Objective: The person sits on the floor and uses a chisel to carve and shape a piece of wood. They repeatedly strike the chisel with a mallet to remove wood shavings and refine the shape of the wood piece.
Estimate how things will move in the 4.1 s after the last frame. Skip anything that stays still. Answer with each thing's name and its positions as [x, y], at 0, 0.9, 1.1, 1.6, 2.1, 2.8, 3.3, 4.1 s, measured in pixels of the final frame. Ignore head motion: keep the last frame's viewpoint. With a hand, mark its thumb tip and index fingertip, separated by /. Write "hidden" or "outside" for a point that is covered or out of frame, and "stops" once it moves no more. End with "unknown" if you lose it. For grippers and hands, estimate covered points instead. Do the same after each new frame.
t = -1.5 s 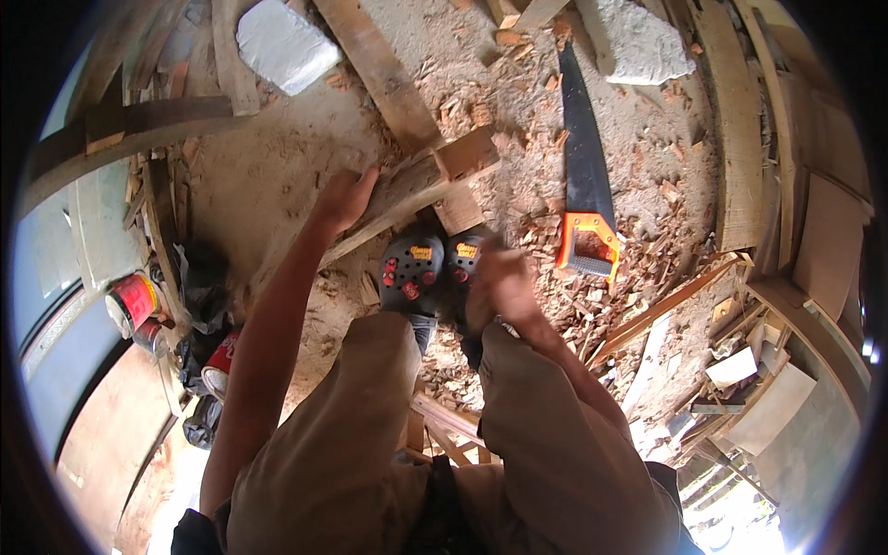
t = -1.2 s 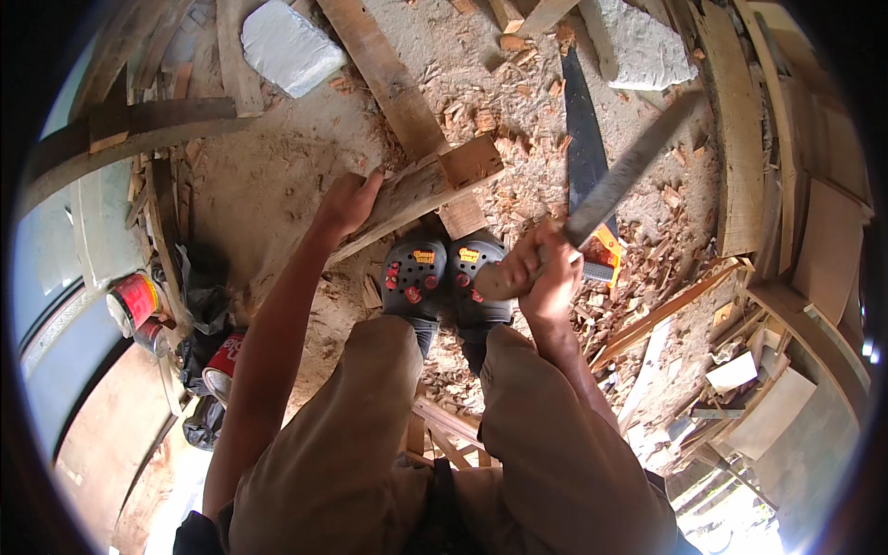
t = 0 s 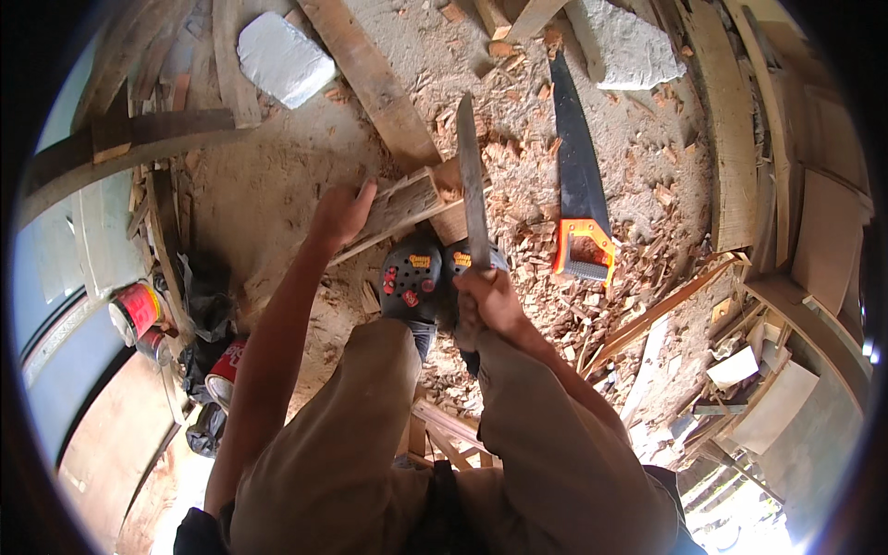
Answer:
machete with wooden handle: [475, 208] [509, 212] [488, 229] [510, 211] [604, 213] [593, 205] [464, 206] [554, 202]
right hand: [477, 264]/[474, 275] [493, 257]/[495, 272] [484, 270]/[484, 284] [491, 270]/[487, 278] [507, 246]/[502, 261] [500, 249]/[497, 261] [470, 263]/[468, 276] [504, 247]/[498, 260]

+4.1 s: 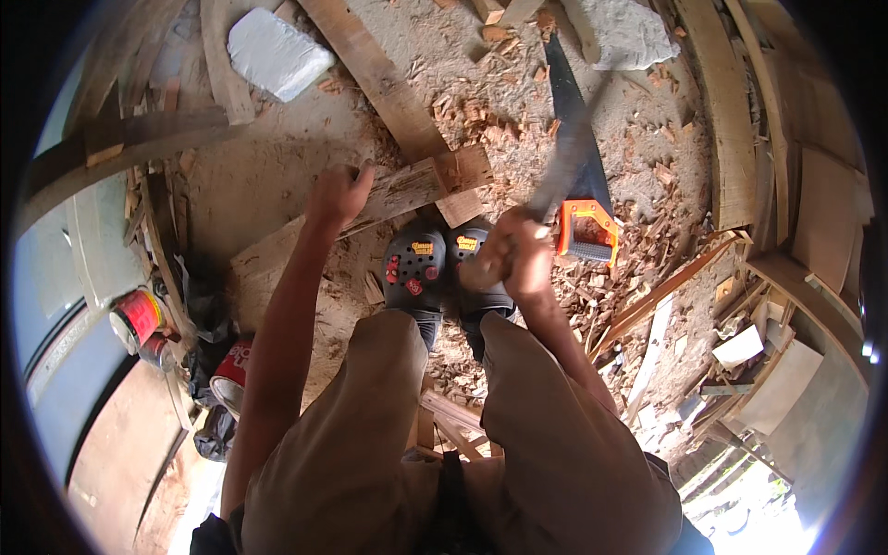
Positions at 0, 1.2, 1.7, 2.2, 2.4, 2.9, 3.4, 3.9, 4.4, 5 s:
machete with wooden handle: [555, 183] [588, 166] [559, 173] [528, 173] [558, 154] [494, 189] [560, 167] [504, 190] [548, 168] [501, 191]
notched wooden beam: [369, 207] [403, 201] [398, 199] [401, 208] [403, 208] [402, 213] [402, 209] [404, 212] [403, 213] [398, 222]
left hand: [368, 168]/[354, 185] [395, 163]/[399, 181] [390, 158]/[390, 165] [411, 230]/[384, 188] [410, 232]/[383, 191] [411, 233]/[386, 189] [407, 231]/[384, 185] [424, 223]/[384, 189] [430, 228]/[385, 194] [427, 235]/[383, 198]
right hand: [507, 231]/[501, 243] [537, 213]/[532, 226] [520, 221]/[518, 236] [501, 225]/[503, 240] [533, 201]/[531, 219] [493, 243]/[501, 267] [536, 208]/[525, 236] [551, 208]/[520, 251] [582, 206]/[544, 240] [542, 213]/[521, 252]

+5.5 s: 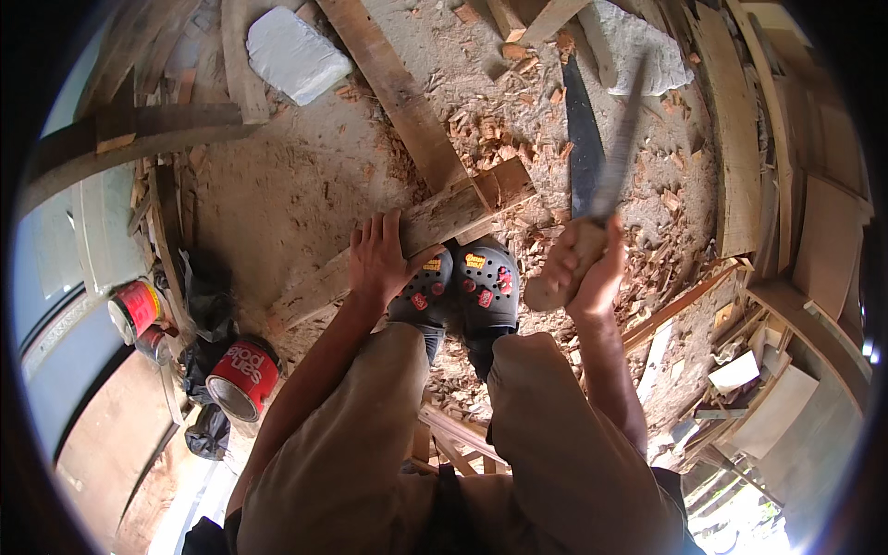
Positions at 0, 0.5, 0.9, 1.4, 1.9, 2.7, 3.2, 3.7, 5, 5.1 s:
machete with wooden handle: [608, 183] [507, 216] [517, 217] [624, 208] [503, 221] [591, 194] [572, 219] [568, 210] stops
notched wooden beam: [408, 233] [401, 242] [401, 241] [402, 242] [392, 246] [397, 240] [391, 221] [390, 222] [386, 252] [387, 252]
left hand: [435, 252]/[392, 211] [431, 260]/[391, 216] [430, 260]/[390, 217] [426, 264]/[390, 218] [424, 260]/[388, 216] [420, 263]/[385, 217] [409, 225]/[389, 204] [408, 223]/[389, 205] [404, 262]/[384, 233] [404, 262]/[384, 231]
right hand: [605, 235]/[566, 252] [550, 238]/[527, 278] [557, 244]/[528, 267] [597, 254]/[552, 250] [536, 256]/[511, 277] [594, 244]/[549, 263] [579, 255]/[537, 281] [557, 241]/[537, 270] [548, 242]/[538, 270] [548, 243]/[538, 270]

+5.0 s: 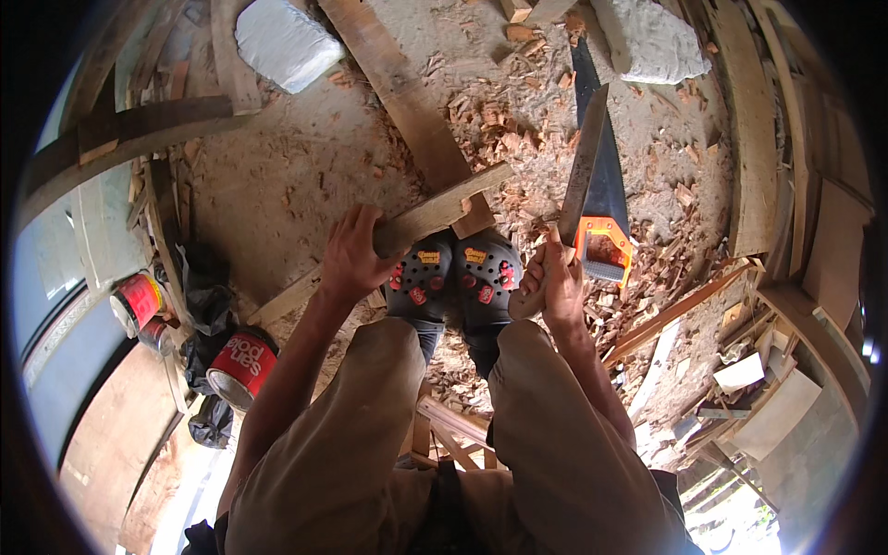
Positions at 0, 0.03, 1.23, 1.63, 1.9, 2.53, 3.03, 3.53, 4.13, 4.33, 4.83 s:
machete with wooden handle: [576, 194] [575, 195] [533, 168] [559, 167] [534, 167] [526, 173] [514, 188] [589, 158] [559, 156] [497, 182] [585, 157]
notched wooden beam: [383, 239] [384, 239] [392, 205] stops
left hand: [402, 250]/[381, 219] [402, 250]/[380, 218] [428, 218]/[382, 166] [428, 219]/[382, 170] [425, 220]/[384, 173] stops
right hand: [554, 231]/[542, 260] [554, 232]/[542, 260] [544, 205]/[539, 213] [552, 216]/[539, 223] [539, 209]/[536, 219] [534, 223]/[534, 235] [538, 224]/[533, 240] [556, 209]/[545, 229] [538, 202]/[533, 223] [514, 218]/[519, 227] [531, 204]/[524, 216]

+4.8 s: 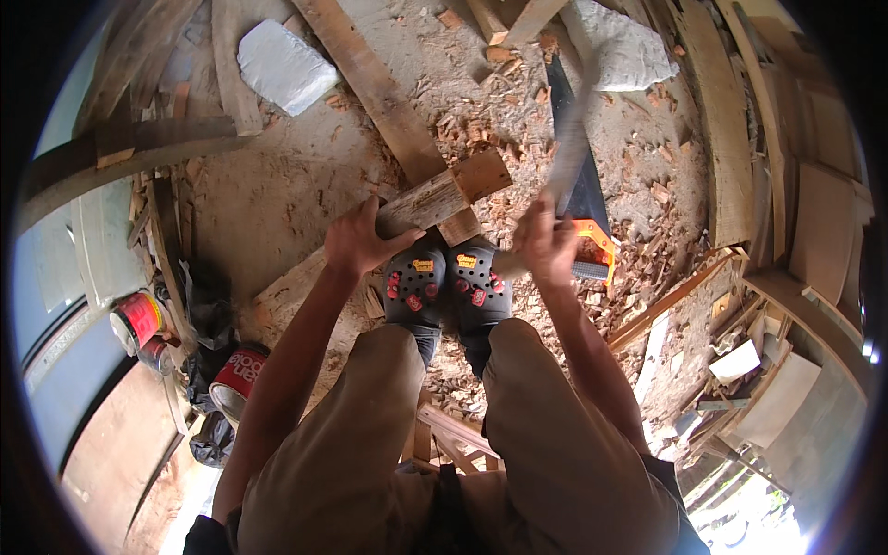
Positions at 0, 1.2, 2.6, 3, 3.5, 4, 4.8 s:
machete with wooden handle: [563, 169] [571, 159] [483, 199] [551, 181] [486, 201] [547, 189] [553, 187]
right hand: [516, 216]/[511, 229] [519, 222]/[511, 230] [502, 237]/[509, 256] [518, 227]/[514, 243] [508, 239]/[514, 248] [523, 230]/[513, 241] [517, 233]/[523, 251]

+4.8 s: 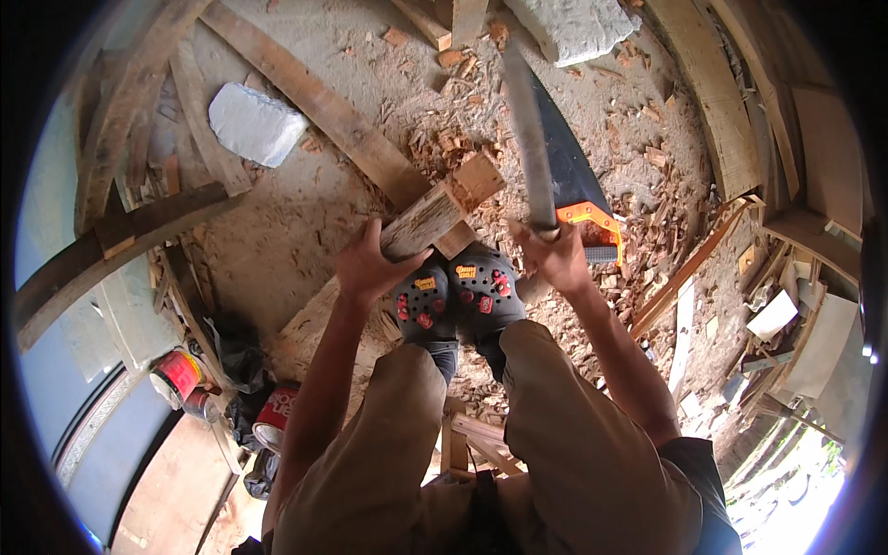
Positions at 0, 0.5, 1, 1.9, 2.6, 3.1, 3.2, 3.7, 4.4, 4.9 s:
machete with wooden handle: [538, 178] [488, 199] [581, 161] [595, 159] [637, 164] [638, 160] [487, 208] [648, 162] [596, 166] [625, 157]
right hand: [512, 233]/[523, 249] [519, 229]/[527, 240] [529, 224]/[537, 237] [522, 231]/[525, 237] [563, 201]/[561, 200] [569, 199]/[562, 204] [516, 239]/[521, 246] [596, 186]/[579, 197] [538, 227]/[538, 228] [568, 200]/[562, 210]

